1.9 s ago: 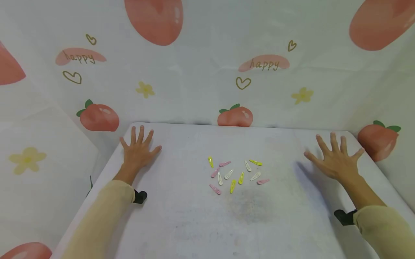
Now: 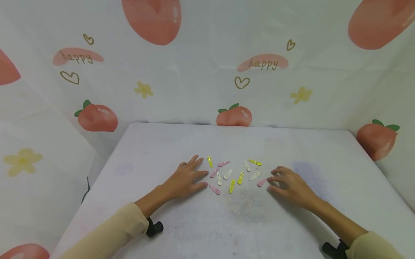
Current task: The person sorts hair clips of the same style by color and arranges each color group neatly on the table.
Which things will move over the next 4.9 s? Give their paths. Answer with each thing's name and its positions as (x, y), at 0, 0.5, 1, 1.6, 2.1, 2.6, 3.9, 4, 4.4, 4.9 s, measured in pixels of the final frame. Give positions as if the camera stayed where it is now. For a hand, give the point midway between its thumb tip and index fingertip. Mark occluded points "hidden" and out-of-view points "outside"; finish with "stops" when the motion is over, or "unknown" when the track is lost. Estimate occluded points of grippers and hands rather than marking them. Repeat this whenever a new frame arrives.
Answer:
pink snap hair clip: (214, 173) (214, 173) (215, 172) (214, 172) (190, 169) (179, 172) stops
pink snap hair clip: (262, 182) (262, 183) (262, 183) (261, 182) (261, 182) (261, 181) (196, 170) (191, 172) (189, 173) (188, 174)
left hand: (206, 181) (209, 180) (214, 173) (212, 172) (188, 169) (176, 173) stops
right hand: (268, 186) (263, 184) (261, 184) (260, 184) (260, 184) (260, 182) (193, 170) (189, 172) (185, 175) (198, 166)

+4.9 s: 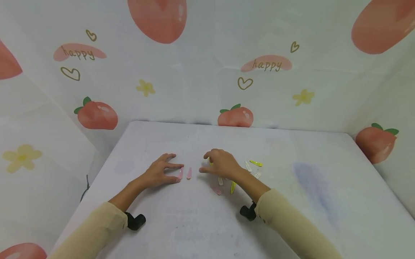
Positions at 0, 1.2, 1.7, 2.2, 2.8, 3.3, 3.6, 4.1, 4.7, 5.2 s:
pink snap hair clip: hidden (225, 165) (225, 164) (211, 167) (198, 173) stops
right hand: (200, 166) (225, 168) (222, 166) (208, 168) (195, 176) (195, 175) (206, 181) (215, 189) (213, 191) (212, 191)

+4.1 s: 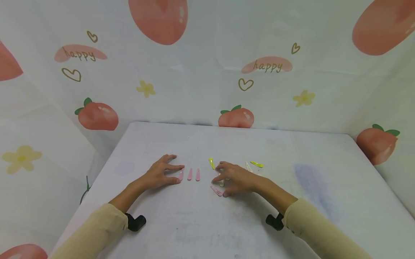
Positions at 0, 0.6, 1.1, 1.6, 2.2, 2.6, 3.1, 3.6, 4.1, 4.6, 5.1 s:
pink snap hair clip: (217, 191) (216, 191) (216, 190) (208, 175) stops
right hand: (216, 190) (214, 192) (212, 192) (205, 177) (202, 176) (208, 172) (251, 163) (261, 168) (256, 166) stops

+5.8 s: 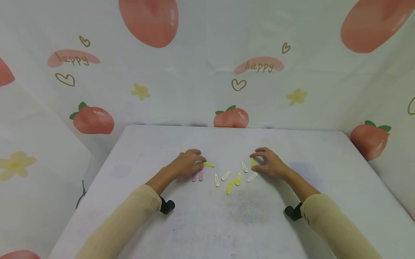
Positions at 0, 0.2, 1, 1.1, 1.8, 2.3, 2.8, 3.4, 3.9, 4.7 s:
yellow snap hair clip: (209, 165) (208, 165) (210, 164) (210, 164) (209, 165) (187, 183) (173, 192) stops
yellow snap hair clip: (252, 162) (252, 162) (252, 162) (253, 162) (252, 162) (252, 163) (252, 163) (229, 164) (188, 190) (185, 191)
left hand: (202, 165) (202, 168) (208, 165) (208, 165) (208, 166) (185, 185) (172, 195) stops

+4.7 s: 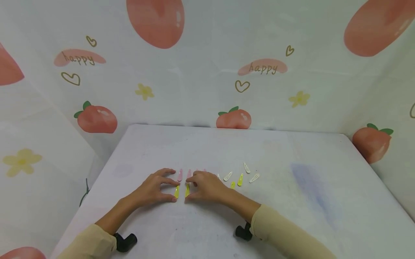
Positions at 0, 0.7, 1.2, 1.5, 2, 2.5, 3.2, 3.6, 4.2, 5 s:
yellow snap hair clip: (240, 180) (240, 180) (240, 180) (234, 178) (211, 185) (198, 191) stops
right hand: (183, 194) (235, 182) (239, 184) (233, 181) (208, 188) (194, 194) (207, 189) (227, 189) (234, 195) (228, 190)

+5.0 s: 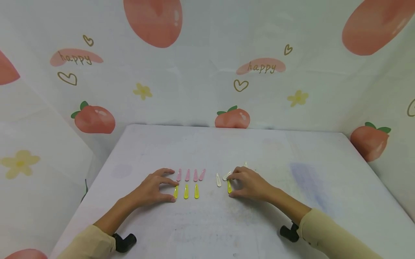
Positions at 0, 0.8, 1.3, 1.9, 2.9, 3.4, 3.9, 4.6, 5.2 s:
yellow snap hair clip: (230, 187) (206, 191) (202, 191) stops
left hand: (175, 194) (175, 194) (175, 194) (175, 194) (175, 194) (175, 194) (175, 193) (175, 189) (200, 180)
right hand: (227, 190) (202, 193) (198, 194) (198, 191) (201, 185) (237, 177) (256, 178) (258, 183) (254, 185)

